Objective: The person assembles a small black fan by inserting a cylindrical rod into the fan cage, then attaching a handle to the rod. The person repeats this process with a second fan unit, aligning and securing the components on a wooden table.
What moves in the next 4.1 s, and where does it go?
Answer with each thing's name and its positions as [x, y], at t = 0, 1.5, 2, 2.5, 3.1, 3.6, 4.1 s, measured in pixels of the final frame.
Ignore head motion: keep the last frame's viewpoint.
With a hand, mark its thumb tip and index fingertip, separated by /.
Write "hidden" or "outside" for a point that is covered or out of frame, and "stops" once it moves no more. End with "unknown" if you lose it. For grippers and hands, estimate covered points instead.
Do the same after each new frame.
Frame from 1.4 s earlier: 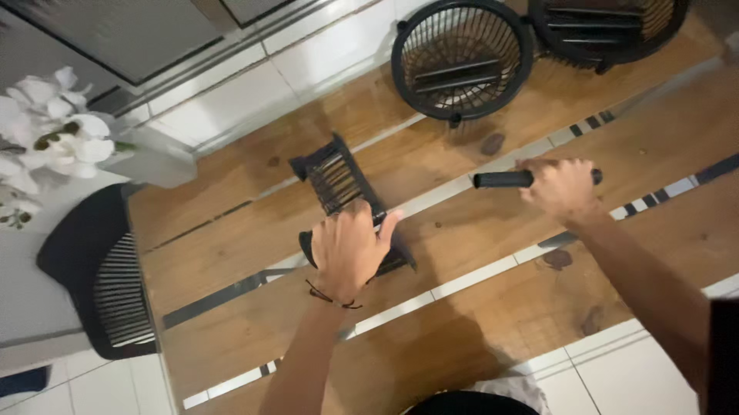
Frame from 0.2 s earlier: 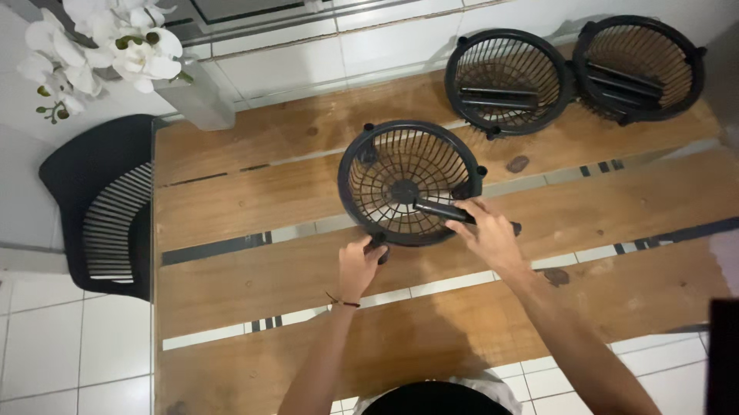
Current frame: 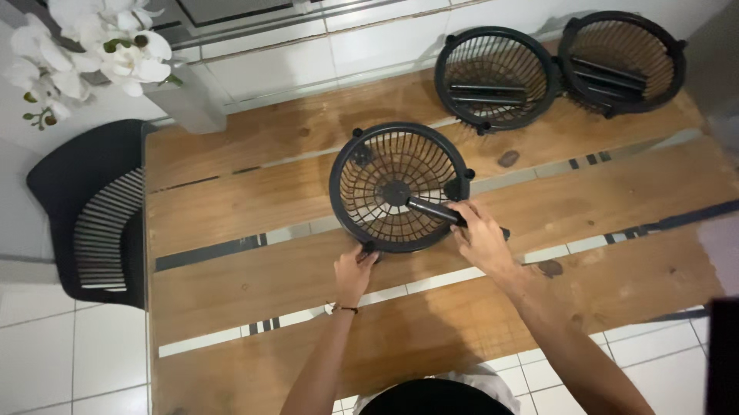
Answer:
round black plastic basket: [398, 187] [392, 189] [392, 189] [392, 189] [389, 191] [384, 198] [380, 206]
black plastic rod: [457, 217] [486, 87] [483, 86] [482, 80] stops
black flared plastic foot: [371, 252] hidden hidden hidden [396, 251] [394, 278] [428, 228]
black flared plastic foot: [456, 187] [451, 195] [451, 195] [451, 195] [451, 195] [453, 171] [404, 145]
black flared plastic foot: [361, 152] hidden hidden [358, 158] [358, 158] [343, 196] hidden
left hand: [377, 251]/[370, 246] [454, 83]/[439, 77] [449, 66]/[441, 87] [439, 101]/[446, 108] [389, 240]/[387, 227] [394, 264]/[380, 243] [398, 233]/[388, 215]
right hand: [454, 228]/[449, 207] [535, 87]/[534, 74] [519, 84]/[521, 78] [514, 142]/[515, 125] [418, 257]/[396, 240] [440, 228]/[412, 210] [430, 276]/[429, 241]

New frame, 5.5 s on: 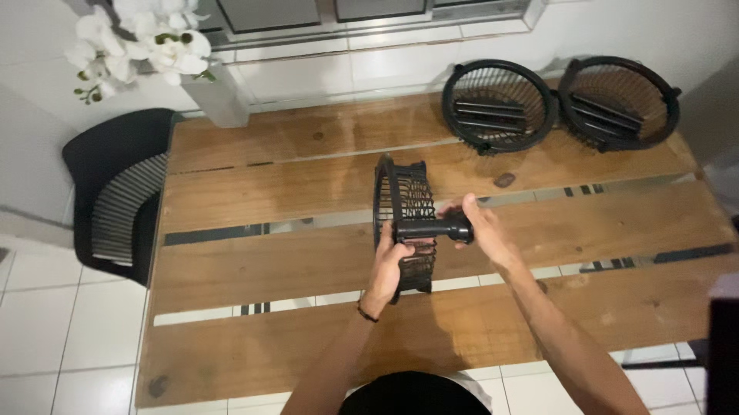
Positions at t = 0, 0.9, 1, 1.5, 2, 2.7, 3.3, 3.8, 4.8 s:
round black plastic basket: [403, 225] [412, 222] [412, 224] [412, 222] [406, 228] [416, 231] [412, 224] [398, 218] [414, 210]
black flared plastic foot: [439, 228] [433, 220] [431, 222] [432, 220] [429, 215] [441, 240] [439, 222] [473, 217] [501, 235]
black flared plastic foot: [412, 171] [427, 174] [426, 174] [428, 172] [421, 172] [446, 190] [434, 178] [413, 171] [449, 175]
black flared plastic foot: [417, 285] [419, 286] [416, 286] [414, 283] [421, 286] [396, 293] [400, 287] [393, 281] hidden
left hand: [408, 243]/[409, 218] [395, 200]/[404, 212] [395, 200]/[404, 212] [398, 198]/[406, 212] [382, 196]/[405, 211] [413, 201]/[418, 214] [411, 191]/[415, 210] [387, 181]/[393, 198] [433, 206]/[422, 216]
right hand: [472, 195]/[445, 212] [456, 202]/[442, 217] [456, 203]/[441, 218] [457, 208]/[442, 213] [442, 209]/[435, 199] [434, 246]/[451, 258] [438, 234]/[455, 219] [464, 223]/[473, 206] [497, 241]/[509, 236]

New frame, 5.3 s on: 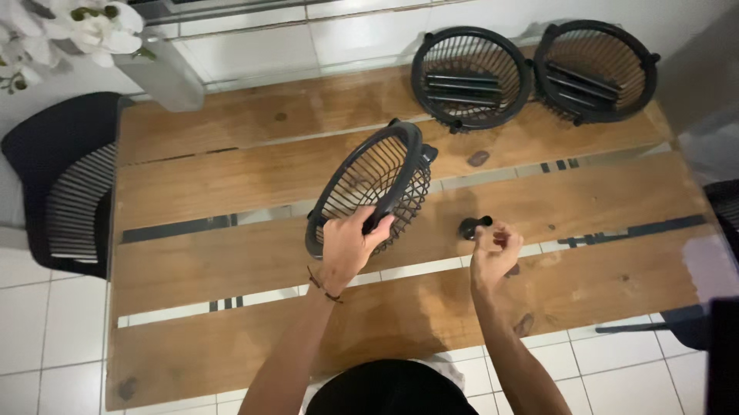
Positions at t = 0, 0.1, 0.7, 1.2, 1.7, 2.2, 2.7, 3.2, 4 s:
round black plastic basket: [372, 193] [368, 192] [360, 207] [367, 241] [375, 206] [370, 200] [374, 204] [379, 190] [348, 195]
black flared plastic foot: [425, 150] [424, 146] [405, 141] [413, 212] [407, 231] [400, 227] [397, 222] [402, 234] [427, 217]
black flared plastic foot: hidden hidden [344, 204] [369, 178] [397, 148] [384, 141] [392, 149] [407, 141] [367, 148]
left hand: [391, 217]/[378, 217] [382, 226]/[371, 223] [345, 288]/[350, 279] [361, 196]/[384, 201] [363, 200]/[380, 196] [361, 197]/[370, 206] [361, 184]/[373, 208] [370, 191]/[376, 202] [346, 176]/[354, 199]
right hand: [480, 228]/[498, 223] [476, 221]/[487, 216] [388, 241]/[400, 208] [389, 300]/[399, 264] [428, 196]/[407, 227] [420, 207]/[405, 224] [422, 210]/[409, 209] [389, 253]/[405, 251] [415, 225]/[432, 210]

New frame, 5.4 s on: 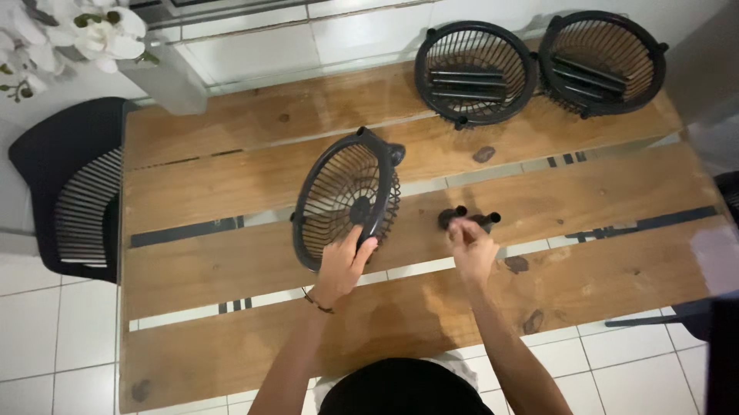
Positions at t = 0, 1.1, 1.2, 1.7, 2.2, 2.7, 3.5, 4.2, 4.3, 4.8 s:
round black plastic basket: [346, 202] [375, 235] [377, 235] [376, 233] [376, 227] [376, 222] [389, 209] [372, 212] [376, 211] [375, 198]
black flared plastic foot: [390, 151] [414, 219] [418, 225] [406, 230] [403, 227] [400, 228] [406, 232] [389, 239] [390, 242] [378, 232]
left hand: [373, 239]/[367, 233] [374, 209]/[384, 203] [377, 211]/[387, 205] [368, 206]/[387, 211] [366, 197]/[383, 209] [367, 195]/[382, 210] [383, 191]/[375, 210] [372, 187]/[372, 208] [371, 188]/[372, 209] [373, 183]/[362, 182]
right hand: [452, 226]/[457, 222] [466, 223]/[449, 196] [444, 217]/[428, 209] [409, 250]/[402, 242] [407, 246]/[401, 226] [406, 244]/[400, 221] [405, 270]/[409, 257] [384, 263]/[393, 255] [386, 268]/[394, 258] [370, 246]/[378, 244]

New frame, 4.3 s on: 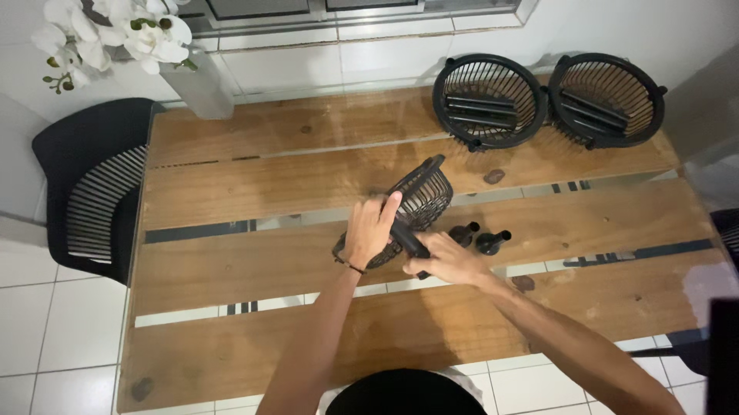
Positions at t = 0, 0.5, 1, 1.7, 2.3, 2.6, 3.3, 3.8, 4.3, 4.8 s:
round black plastic basket: [400, 213] [398, 202] [392, 194] [397, 201] [409, 256] [409, 254] [414, 248] [414, 247] [404, 232] [385, 219]
black flared plastic foot: [411, 243] [401, 233] [382, 234] [416, 232] [421, 226] [422, 219] [419, 204] [419, 200] [438, 188] [416, 187]
left hand: [398, 190]/[394, 212] [398, 186]/[387, 186] [405, 195]/[382, 189] [398, 205]/[404, 205] [404, 208]/[412, 215] [396, 200]/[407, 204] [389, 192]/[395, 200] [388, 184]/[397, 191] [414, 199]/[409, 193] [395, 188]/[382, 186]
right hand: [407, 267]/[413, 260] [393, 245]/[400, 244] [374, 242]/[383, 240] [423, 256]/[417, 242] [416, 247]/[420, 217] [405, 241]/[410, 214] [402, 224]/[413, 194] [399, 220]/[407, 185] [412, 205]/[417, 185] [408, 191]/[416, 177]

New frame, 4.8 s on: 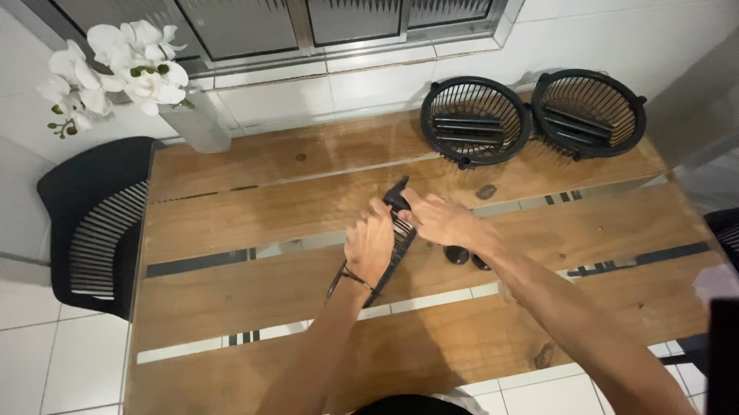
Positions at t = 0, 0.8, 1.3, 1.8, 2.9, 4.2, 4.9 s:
round black plastic basket: [381, 242] [396, 236] [392, 229] [386, 228] [398, 224] [403, 226] [400, 221]
black flared plastic foot: [409, 209] [428, 243] [424, 237] [422, 241] [412, 227] [423, 232] [413, 209]
left hand: [388, 211]/[376, 210] [394, 234]/[407, 203] [391, 220]/[414, 205] [386, 224]/[412, 213] [378, 214]/[377, 200] [384, 219]/[381, 207] [378, 218]/[370, 192]
right hand: [401, 213]/[408, 199] [419, 246]/[413, 203] [419, 247]/[414, 198] [419, 250]/[407, 203] [408, 234]/[400, 230] [415, 238]/[406, 234] [426, 209]/[429, 207]

